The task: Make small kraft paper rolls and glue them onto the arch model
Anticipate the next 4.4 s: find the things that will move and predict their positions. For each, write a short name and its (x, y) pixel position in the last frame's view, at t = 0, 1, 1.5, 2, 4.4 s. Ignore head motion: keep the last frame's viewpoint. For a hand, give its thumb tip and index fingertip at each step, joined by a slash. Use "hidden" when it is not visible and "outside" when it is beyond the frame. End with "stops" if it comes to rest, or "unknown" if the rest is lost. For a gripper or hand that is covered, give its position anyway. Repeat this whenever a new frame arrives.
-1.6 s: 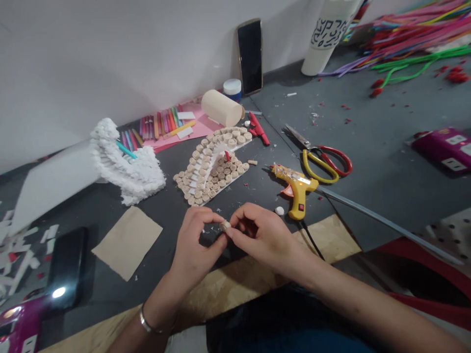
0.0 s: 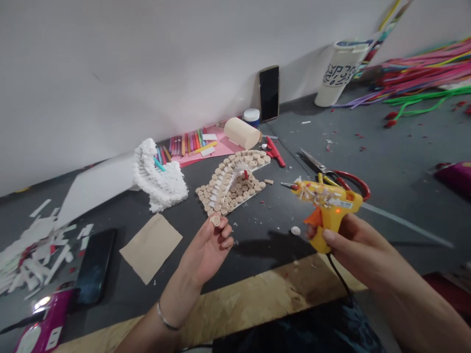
yellow hot glue gun: (329, 201) (268, 235) (267, 235) (266, 233) (312, 188)
left hand: (214, 223)/(215, 223) (211, 224)/(215, 221) (211, 225)/(215, 221) (211, 224)/(214, 221) (240, 186)/(238, 184)
right hand: (321, 227)/(313, 221) (246, 246)/(263, 247) (244, 247)/(264, 247) (245, 248)/(266, 245) (354, 225)/(328, 231)

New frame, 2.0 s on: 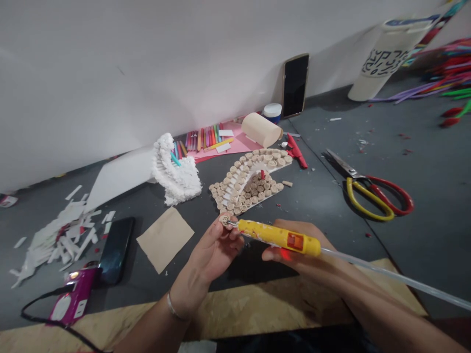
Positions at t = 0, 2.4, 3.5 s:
yellow hot glue gun: (282, 237) (338, 193) (338, 193)
left hand: (224, 223)/(227, 220) (256, 185)/(253, 182) (258, 186)/(253, 177)
right hand: (258, 251)/(281, 251) (408, 249)/(369, 251) (260, 181)/(261, 189)

